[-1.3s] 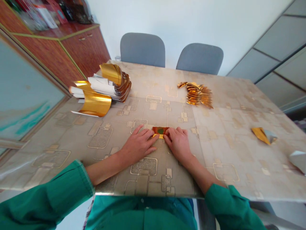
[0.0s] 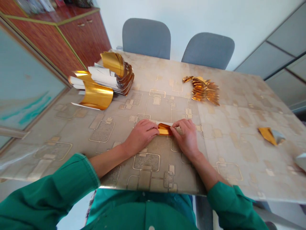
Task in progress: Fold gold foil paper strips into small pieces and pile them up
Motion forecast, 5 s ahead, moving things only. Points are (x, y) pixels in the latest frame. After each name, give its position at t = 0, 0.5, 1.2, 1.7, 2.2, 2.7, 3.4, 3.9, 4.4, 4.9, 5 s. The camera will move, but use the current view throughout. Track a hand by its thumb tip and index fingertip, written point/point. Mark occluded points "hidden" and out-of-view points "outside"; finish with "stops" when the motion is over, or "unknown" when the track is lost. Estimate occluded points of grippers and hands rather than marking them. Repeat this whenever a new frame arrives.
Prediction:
small gold foil paper with white back: (164, 129) (165, 131) (163, 134) (161, 137) (162, 138) (163, 138) (163, 133) (162, 132) stops
left hand: (159, 133)/(159, 135) (159, 137)/(158, 137) (155, 135)/(153, 134) (154, 133)/(152, 133) (154, 139)/(159, 138) (152, 138)/(157, 136) (160, 145)/(162, 139) (161, 148)/(163, 139) (157, 145)/(160, 142) (159, 144)/(162, 142) (154, 137)/(157, 134)
right hand: (172, 126)/(173, 130) (166, 133)/(166, 132) (170, 138)/(161, 136) (167, 148)/(159, 140) (164, 151)/(159, 139) (170, 148)/(171, 147) (172, 135)/(169, 134) (172, 133)/(171, 128) (169, 134)/(167, 130) (165, 139)/(164, 134) (163, 140)/(164, 134)

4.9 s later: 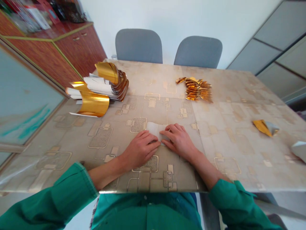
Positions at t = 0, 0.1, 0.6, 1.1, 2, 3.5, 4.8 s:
left hand: (156, 145)/(159, 143) (151, 138)/(154, 135) (146, 134)/(147, 121) (149, 133)/(147, 121) (157, 151)/(162, 132) (152, 154)/(161, 141) (148, 150)/(157, 138)
right hand: (162, 139)/(161, 135) (161, 141)/(161, 135) (160, 141)/(161, 134) (160, 141)/(161, 134) (161, 141)/(162, 134) (168, 135)/(161, 129) (159, 140)/(161, 128)

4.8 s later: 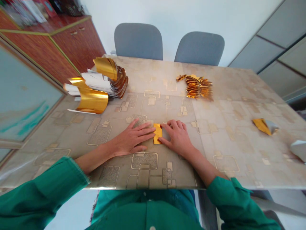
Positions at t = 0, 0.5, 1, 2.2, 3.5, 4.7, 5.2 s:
small gold foil paper with white back: (160, 134) (160, 133) (164, 130) (163, 128) stops
left hand: (147, 147)/(156, 135) (142, 155)/(155, 144) (152, 145)/(161, 142) (162, 138)/(160, 136) (162, 131)/(158, 131) (163, 132)/(163, 131) (159, 138)/(162, 135)
right hand: (159, 137)/(161, 126) (160, 137)/(161, 126) (171, 127)/(167, 125) (166, 137)/(165, 137) (168, 134)/(172, 137) (168, 134)/(166, 134) (168, 134)/(167, 135)

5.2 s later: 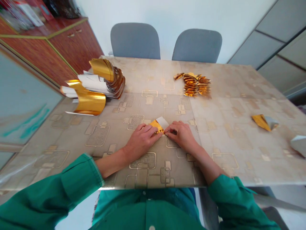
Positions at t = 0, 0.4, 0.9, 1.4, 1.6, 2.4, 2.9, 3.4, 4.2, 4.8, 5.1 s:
right hand: (166, 134)/(165, 134) (166, 133)/(165, 134) (164, 131)/(167, 133) (163, 132)/(167, 133) (163, 132)/(167, 133) (170, 132)/(165, 131) (165, 136)/(161, 132) (162, 135)/(162, 132) (163, 130)/(161, 130) (156, 128)/(160, 128) (155, 125)/(161, 127)

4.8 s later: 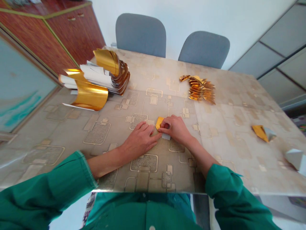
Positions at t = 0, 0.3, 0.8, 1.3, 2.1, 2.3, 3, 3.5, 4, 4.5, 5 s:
left hand: (155, 141)/(160, 135) (155, 140)/(161, 135) (156, 141)/(160, 133) (156, 137)/(161, 133) (159, 134)/(159, 133) (156, 143)/(160, 137) (154, 147)/(160, 137) (154, 147)/(161, 139) (154, 146)/(160, 139) (153, 139)/(157, 137) (154, 138)/(158, 136)
right hand: (158, 129)/(162, 130) (158, 126)/(163, 129) (162, 137)/(160, 137) (167, 140)/(164, 136) (167, 136)/(165, 134) (165, 137)/(165, 137) (162, 133)/(165, 134) (162, 132)/(166, 132) (165, 131)/(168, 130) (168, 134)/(166, 130) (166, 136)/(162, 134)

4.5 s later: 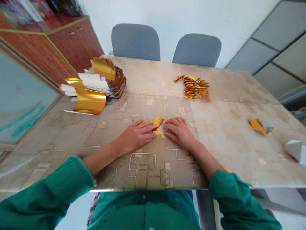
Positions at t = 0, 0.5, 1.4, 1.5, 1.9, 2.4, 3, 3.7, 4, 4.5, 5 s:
left hand: (151, 138)/(155, 137) (152, 138)/(156, 136) (151, 131)/(155, 131) (151, 129)/(155, 129) (153, 136)/(156, 134) (155, 136)/(155, 135) (157, 133)/(155, 132) (157, 134)/(154, 134) (156, 134)/(154, 133) (155, 132)/(154, 134) (152, 139)/(154, 137)
right hand: (165, 133)/(163, 130) (163, 135)/(159, 133) (169, 131)/(162, 130) (167, 132)/(161, 130) (160, 137)/(160, 135) (161, 134)/(160, 133) (159, 135)/(162, 137) (159, 134)/(162, 138) (159, 134)/(162, 135) (159, 135)/(159, 135) (158, 136)/(159, 136)

